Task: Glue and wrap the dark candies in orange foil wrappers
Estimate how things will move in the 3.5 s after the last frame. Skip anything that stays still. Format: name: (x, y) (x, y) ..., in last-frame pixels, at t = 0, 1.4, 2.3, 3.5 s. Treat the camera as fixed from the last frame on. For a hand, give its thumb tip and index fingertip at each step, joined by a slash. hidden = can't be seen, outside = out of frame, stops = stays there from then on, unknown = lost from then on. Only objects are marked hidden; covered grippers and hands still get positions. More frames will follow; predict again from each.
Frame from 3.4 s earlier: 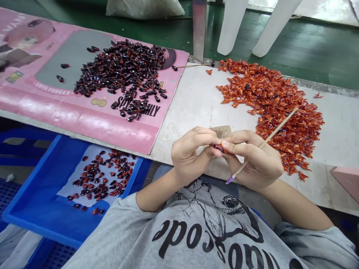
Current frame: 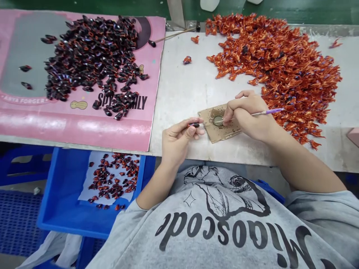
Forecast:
wooden glue stick with purple end: (252, 114) (268, 113) (259, 121) (259, 120)
dark glossy candy: (195, 125) (205, 126) (205, 127) (208, 127)
left hand: (198, 125)/(197, 118) (207, 126)/(203, 120) (208, 127)/(204, 119) (210, 129)/(206, 120)
right hand: (227, 111)/(227, 125) (234, 105)/(234, 121) (232, 117)/(229, 131) (231, 115)/(229, 130)

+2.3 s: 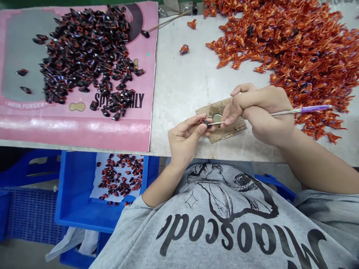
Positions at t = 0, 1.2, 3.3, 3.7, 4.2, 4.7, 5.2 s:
wooden glue stick with purple end: (270, 115) (271, 113) (243, 91) (275, 110) (258, 117) (265, 110) (259, 103)
dark glossy candy: (206, 124) (210, 124) (181, 111) (201, 120) (200, 124) (202, 123) (200, 117)
orange foil wrapper: hidden hidden (214, 97) (209, 118) (207, 119) (209, 119) (204, 115)
left hand: (209, 124)/(205, 116) (212, 126)/(207, 116) (171, 116)/(178, 103) (212, 127)/(197, 115) (207, 129)/(202, 116) (208, 131)/(204, 119) (197, 107)/(202, 129)
right hand: (236, 111)/(233, 128) (235, 109)/(234, 127) (191, 108)/(195, 99) (206, 141)/(204, 133) (205, 130)/(201, 137) (206, 131)/(204, 136) (206, 128)/(198, 118)

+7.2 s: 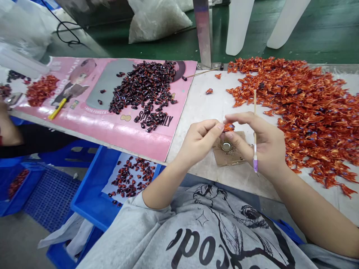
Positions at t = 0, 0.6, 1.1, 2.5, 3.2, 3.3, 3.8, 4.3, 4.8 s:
wooden glue stick with purple end: (255, 132) (292, 121) (263, 136) (248, 144) (253, 144) (264, 142) (255, 146) (255, 147) (256, 149)
dark glossy candy: (225, 128) (211, 97) stops
orange foil wrapper: (229, 127) (208, 97) stops
left hand: (230, 119)/(220, 139) (194, 87)/(190, 97) (174, 106)/(181, 103) (203, 144)/(204, 136) (202, 145)/(204, 137) (202, 145)/(205, 136) (205, 146)/(206, 139) stops
right hand: (225, 133)/(223, 120) (300, 94)/(263, 94) (247, 134)/(243, 146) (224, 142)/(229, 150) (233, 138)/(229, 148) (240, 136)/(233, 144) (237, 140)/(231, 149) (242, 139)/(232, 150) (243, 139)/(233, 149)

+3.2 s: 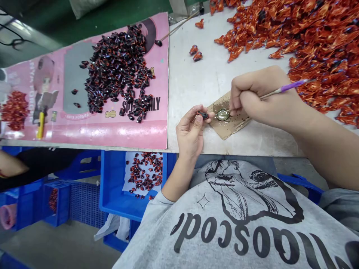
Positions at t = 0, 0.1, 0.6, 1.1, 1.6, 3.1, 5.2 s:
wooden glue stick with purple end: (269, 94) (287, 83) (276, 91) (276, 94) (278, 94) (278, 96) hidden
dark glossy candy: (203, 115) (205, 117) (210, 116) stops
left hand: (202, 117)/(203, 108) (203, 117)/(204, 106) (206, 117)/(206, 109) (207, 118)/(206, 109) (208, 118)/(207, 109) (211, 120)/(211, 110) (211, 115)/(209, 110)
right hand: (239, 97)/(237, 110) (249, 89)/(242, 102) (246, 94)/(242, 105) (253, 90)/(242, 108) (256, 89)/(244, 106) (256, 92)/(246, 107) unknown

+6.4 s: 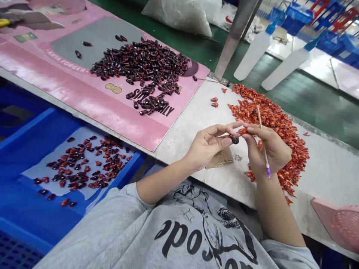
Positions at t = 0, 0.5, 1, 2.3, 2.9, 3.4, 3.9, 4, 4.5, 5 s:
wooden glue stick with purple end: (264, 142) (263, 152) (249, 152) (245, 152) (257, 146) (268, 154) (245, 155) (240, 153) (239, 150) (236, 154)
dark glossy candy: (234, 139) (233, 143) (231, 142) (226, 144) (214, 118) (216, 103) stops
orange foil wrapper: (242, 132) (241, 142) (232, 139) (228, 144) (218, 119) (214, 103) stops
left hand: (238, 142)/(234, 138) (237, 142)/(232, 136) (234, 143)/(229, 137) (234, 142)/(221, 154) (218, 116)/(210, 122) (181, 87)/(179, 90) (163, 101)/(169, 101) (166, 102)/(173, 102) (207, 150)/(205, 143) (206, 149)/(205, 139)
right hand: (240, 135)/(244, 131) (230, 149)/(245, 138) (226, 147)/(229, 141) (226, 148)/(226, 145) (243, 139)/(242, 135) (255, 135)/(247, 127) (234, 149)/(237, 156) (231, 149)/(235, 156) (229, 147)/(234, 154) (226, 146)/(231, 154)

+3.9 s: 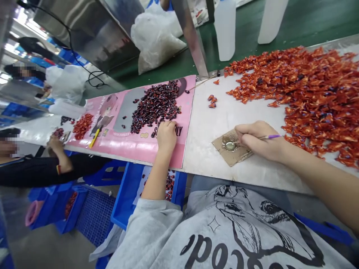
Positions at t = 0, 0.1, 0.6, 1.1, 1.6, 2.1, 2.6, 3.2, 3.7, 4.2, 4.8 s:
wooden glue stick with purple end: (258, 139) (252, 140) (251, 137) (250, 142) (270, 133) (259, 146) (259, 146) (258, 148) (258, 148) (310, 89) (240, 96)
left hand: (172, 127)/(177, 123) (173, 127)/(179, 123) (214, 152)/(213, 145) (213, 151)/(210, 142) (214, 150)/(212, 144) (215, 149)/(212, 145) (217, 150)/(214, 145) (218, 151)/(216, 146) (218, 151)/(216, 146) (217, 150)/(216, 146) (212, 151)/(212, 146)
right hand: (242, 139)/(249, 144) (240, 140)/(248, 145) (240, 137)/(246, 143) (237, 138)/(243, 145) (239, 128)/(250, 140) (230, 139)/(240, 150) (235, 145)/(240, 151) (230, 144)/(237, 152) (235, 147)/(237, 152) (248, 92)/(259, 110) (230, 111)/(231, 115)

